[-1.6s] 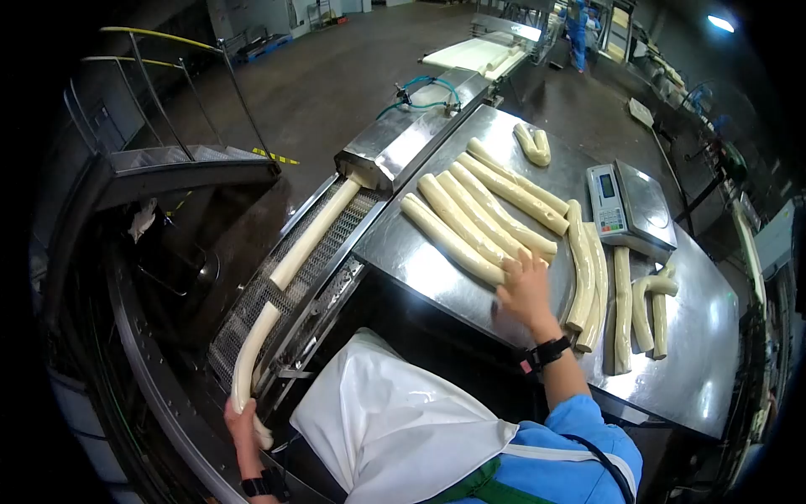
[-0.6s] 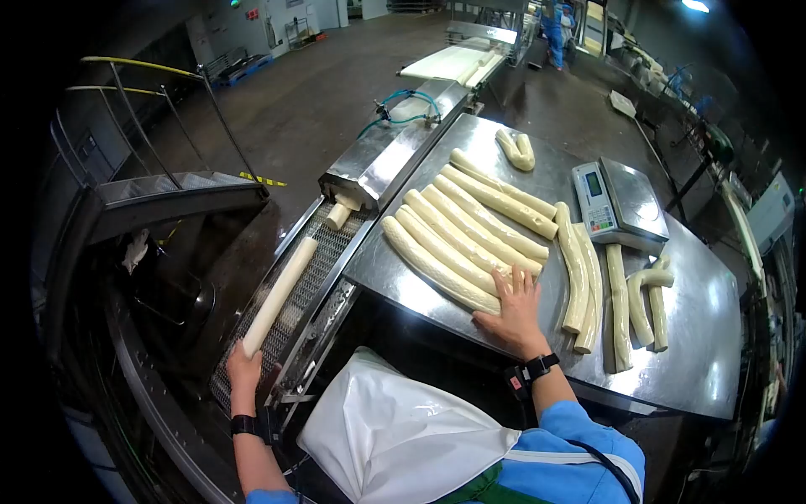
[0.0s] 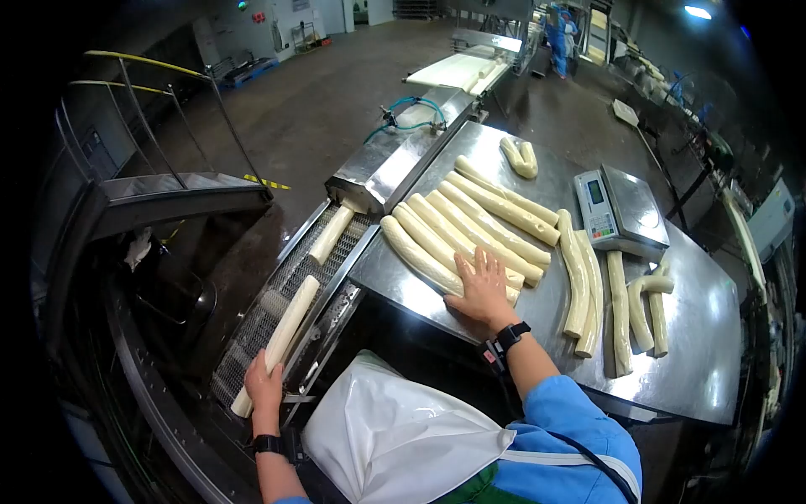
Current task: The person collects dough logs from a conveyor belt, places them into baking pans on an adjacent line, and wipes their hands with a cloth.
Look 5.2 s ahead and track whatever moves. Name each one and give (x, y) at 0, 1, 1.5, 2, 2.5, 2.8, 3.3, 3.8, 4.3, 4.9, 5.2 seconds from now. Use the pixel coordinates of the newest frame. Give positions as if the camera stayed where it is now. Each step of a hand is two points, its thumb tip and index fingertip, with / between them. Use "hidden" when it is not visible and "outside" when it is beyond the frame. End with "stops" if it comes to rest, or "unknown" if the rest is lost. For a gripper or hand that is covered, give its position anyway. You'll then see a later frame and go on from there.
pale dough log: (280, 343) (255, 395) (400, 299) (427, 277) (419, 273) stops
pale dough log: (331, 234) (331, 234) (331, 234) (281, 301) (277, 340) (267, 356) (338, 363) (546, 237) (557, 278) stops
pale dough log: hidden hidden hidden (336, 253) (336, 253) (336, 253) (336, 253) (336, 253) (336, 253) (226, 361) (233, 394)
left hand: (278, 367)/(261, 351) (287, 422)/(277, 412) (331, 329)/(349, 297) (262, 360)/(248, 349) (271, 382)/(254, 369) (256, 410)/(237, 402) (356, 410)/(347, 379) (384, 405)/(382, 370) (300, 360)/(282, 333) (266, 367)/(254, 362) (265, 383)/(251, 375)
right hand: (448, 294)/(459, 253) (445, 323)/(447, 291) (426, 322)/(427, 296) (475, 317)/(491, 277) (464, 308)/(475, 270) (474, 314)/(479, 280) (351, 345)/(329, 356) (541, 265)/(561, 228) (469, 302)/(501, 269) (464, 303)/(468, 259) (449, 306)/(449, 255)

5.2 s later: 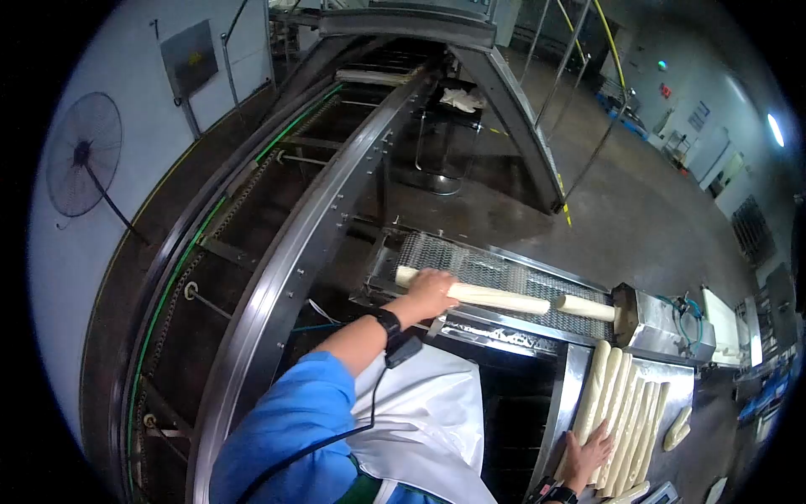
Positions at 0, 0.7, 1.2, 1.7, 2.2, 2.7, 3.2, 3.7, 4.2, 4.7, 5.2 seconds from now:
pale dough log: (606, 394) (606, 394) (606, 394) (606, 394) (606, 394) (606, 394) (600, 400) (600, 398) (580, 383) (374, 189) (234, 205)
pale dough log: (591, 393) (591, 393) (591, 393) (591, 393) (591, 393) (591, 393) (582, 401) (582, 398) (562, 384) (456, 152) (282, 174)
pale dough log: (475, 294) (452, 285) (469, 303) (518, 206) (346, 101) (346, 101) (346, 101) (346, 101) (246, 189) (213, 248) (204, 277)
pale dough log: (587, 307) (587, 307) (587, 307) (587, 307) (587, 307) (451, 285) (427, 239) (322, 104) (226, 253) stops
pale dough log: (618, 398) (618, 398) (618, 398) (618, 398) (618, 398) (618, 398) (613, 406) (612, 405) (592, 395) (372, 224) (245, 234)
pale dough log: hidden hidden hidden (600, 310) (600, 310) (600, 310) (600, 310) (600, 310) (600, 310) (600, 310) (457, 257)
left hand: (456, 301)/(456, 284) (397, 290)/(395, 273) (470, 323)/(469, 314) (504, 199)/(520, 209) (475, 161)/(462, 157) (458, 299)/(463, 279) (425, 242)/(425, 243) (298, 93)/(304, 91) (306, 199)/(296, 205) (231, 229)/(224, 219) (204, 261)/(191, 255)
right hand: (568, 438)/(610, 420) (562, 457)/(601, 443) (564, 454)/(602, 441) (564, 455)/(603, 441) (565, 452)/(604, 439) (567, 448)/(605, 434) (552, 462)/(581, 441) (551, 460)/(582, 439) (546, 416)/(548, 411) (582, 135)/(548, 131) (440, 267)/(441, 243)

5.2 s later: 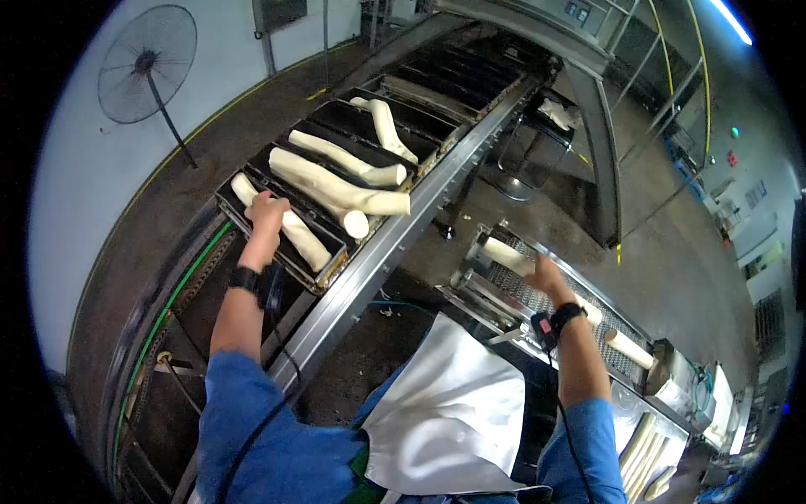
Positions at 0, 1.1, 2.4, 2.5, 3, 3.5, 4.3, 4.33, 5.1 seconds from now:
pale dough log: (348, 160) (348, 160) (348, 160) (366, 137) (489, 54) (489, 54) (489, 54) (489, 54) hidden
pale dough log: (385, 127) (385, 127) (385, 127) (385, 127) (385, 127) (400, 129) (421, 108) (421, 108) (378, 138)
pale dough log: (282, 222) (292, 164) (292, 164) (292, 164) (292, 164) (292, 164) (292, 164) (292, 164) hidden
pale dough log: (322, 202) (322, 202) (346, 155) (357, 117) (357, 117) (357, 117) (342, 134) (348, 128) hidden
pale dough log: (340, 188) (346, 123) (361, 120) (361, 120) (408, 106) (480, 61) (480, 61) (480, 61) hidden
pale dough log: (526, 267) (657, 399) hidden hidden hidden hidden hidden hidden hidden
pale dough log: (630, 349) (630, 349) (589, 179) (590, 170) (654, 184) (627, 178) (608, 167) (606, 165) (684, 255)
pale dough log: hidden hidden (645, 223) (645, 223) (645, 223) (623, 188) (606, 172) (606, 173) (682, 272)
left hand: (285, 204)/(268, 194) (347, 83)/(346, 88) (312, 144)/(304, 115) (346, 115)/(339, 98) (386, 131)/(358, 125) (419, 156)/(413, 161) (330, 116)/(300, 107) (334, 106)/(305, 95) (378, 120)/(370, 105)
right hand: (526, 277)/(532, 254) (643, 377)/(655, 365) (560, 193)/(564, 187) (564, 186)/(567, 180) (671, 183)/(674, 180) (600, 190)/(594, 184) (592, 171)/(591, 162) (594, 169)/(593, 161) (691, 233)/(699, 234)

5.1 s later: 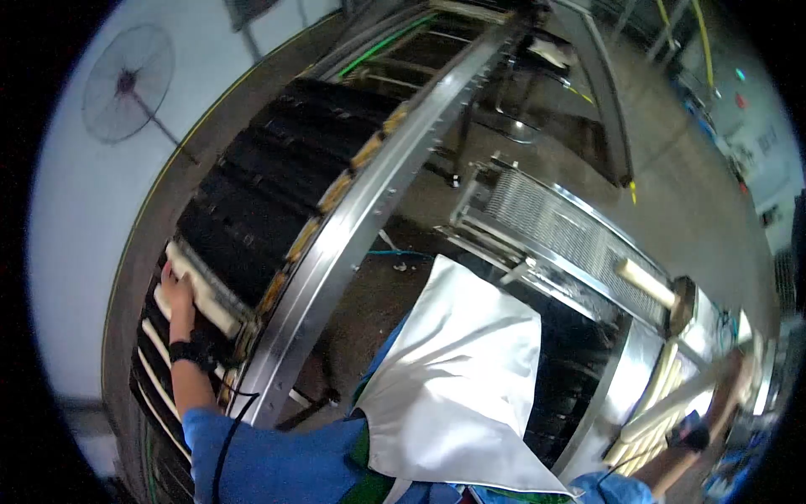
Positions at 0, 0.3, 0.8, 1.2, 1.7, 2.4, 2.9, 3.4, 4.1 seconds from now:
pale dough log: (680, 397) (657, 346) (634, 383) (634, 381) (640, 369) stops
pale dough log: (667, 416) (666, 352) (644, 388) (643, 390) (651, 376) stops
pale dough log: (647, 283) (647, 283) (647, 283) (634, 258) (615, 259) (569, 225) (547, 202) (629, 193) (293, 167)
pale dough log: hidden hidden hidden (626, 255) (626, 255) (626, 255) (626, 255) (626, 255) (592, 229)
left hand: (191, 279)/(179, 260) (217, 277)/(211, 266) (546, 222)/(562, 205) (574, 223)/(586, 205) (575, 244)/(585, 227) (512, 208)/(517, 186) (517, 223)/(517, 213) (612, 175)/(622, 179) (576, 211)/(577, 182)
right hand: (713, 353)/(726, 350) (648, 361)/(669, 350) (597, 425)/(622, 438) (606, 421)/(627, 445) (615, 406)/(649, 416) (616, 406)/(647, 411) (607, 411)/(633, 403) (602, 414)/(622, 410) (601, 413)/(623, 407)

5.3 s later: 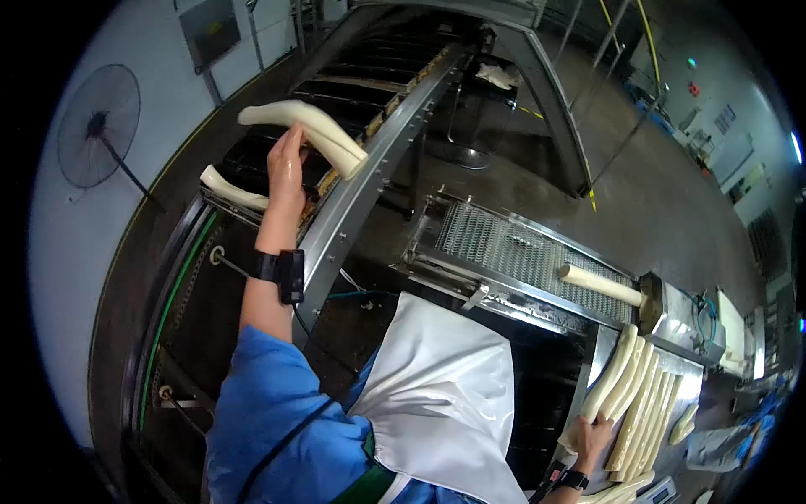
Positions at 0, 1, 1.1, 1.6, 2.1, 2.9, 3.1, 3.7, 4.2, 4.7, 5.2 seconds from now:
pale dough log: (632, 384) (259, 171) (259, 171) (259, 171) (259, 171) hidden hidden hidden hidden hidden hidden
pale dough log: (609, 374) (313, 127) (313, 127) (313, 127) (313, 127) hidden hidden hidden hidden hidden hidden
pale dough log: (622, 381) (297, 150) (297, 150) (297, 150) (301, 137) hidden hidden hidden hidden hidden hidden
pale dough log: (309, 125) (231, 214) (231, 216) (237, 214) (235, 177) hidden hidden hidden hidden hidden hidden
pale dough log: (602, 285) (602, 285) (565, 260) (563, 229) (667, 315) (672, 342) (673, 339) (674, 334) (671, 345) (690, 310) (755, 262)
pale dough log: hidden hidden (636, 278) (636, 278) (636, 278) (636, 278) (636, 278) (560, 207) (537, 202) (525, 200) (534, 209)
pale dough log: (635, 409) (635, 409) (635, 409) (635, 409) (635, 409) (635, 409) (635, 409) (682, 337) (684, 344) (692, 315) (703, 316)
pale dough log: (644, 420) (644, 420) (644, 420) (644, 420) (644, 420) (644, 420) (644, 420) (691, 345) (690, 353) (695, 336) (695, 346)
left hand: (297, 123)/(307, 125) (209, 218)/(191, 214) (218, 209)/(203, 204) (231, 190)/(213, 188) (345, 131)/(335, 126) (374, 137)/(366, 126) (372, 128)/(363, 119) (567, 178)/(578, 161) (560, 201)/(563, 184) (536, 191)/(540, 173) (588, 215)/(582, 213)
right hand: (581, 421)/(600, 412) (489, 183)/(487, 167) (502, 225)/(502, 212) (517, 214)/(526, 206) (706, 332)/(701, 335) (674, 372)/(701, 370) (675, 367)/(696, 365) (667, 367)/(690, 360) (708, 342)/(707, 354) (660, 348)/(687, 336) (653, 307)/(672, 287)

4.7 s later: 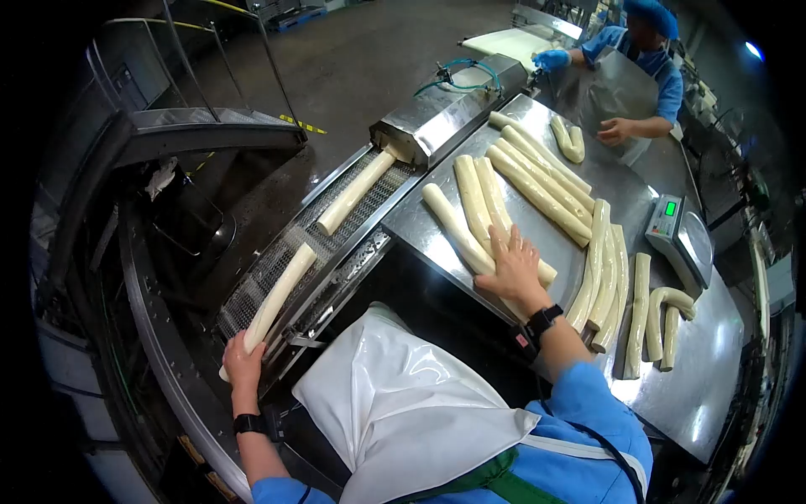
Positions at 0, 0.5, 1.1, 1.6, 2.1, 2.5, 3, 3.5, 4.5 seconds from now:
pale dough log: (463, 237) (469, 226) (469, 226) (469, 226) (469, 226) (469, 226) (469, 226) (435, 204) (385, 174)
pale dough log: (271, 309) (278, 340) (464, 239) (474, 245) (454, 221) (458, 226) (458, 226) (453, 225) (445, 223)
pale dough log: (355, 192) (355, 192) (355, 192) (302, 247) (285, 282) (269, 296) (219, 341) (207, 247) (232, 272)
pale dough log: hidden hidden (365, 189) (365, 189) (365, 189) (365, 189) (365, 189) (365, 189) (304, 275)
pale dough log: (475, 208) (486, 209) (486, 209) (486, 209) (486, 209) (486, 209) (486, 209) (479, 202) (467, 189)
left hand: (260, 346)/(244, 331) (291, 361)/(288, 353) (328, 250)/(319, 224) (275, 303)/(258, 287) (271, 327)/(257, 309) (253, 355)/(235, 342) (231, 362)/(238, 361) (235, 250)/(245, 231) (263, 313)/(258, 310)
right hand: (481, 279)/(494, 227) (425, 302)/(419, 256) (490, 274)/(512, 241) (502, 293)/(537, 262) (481, 270)/(500, 222) (490, 274)/(494, 228) (506, 279)/(518, 235) (504, 257)/(508, 226) (481, 273)/(484, 245)

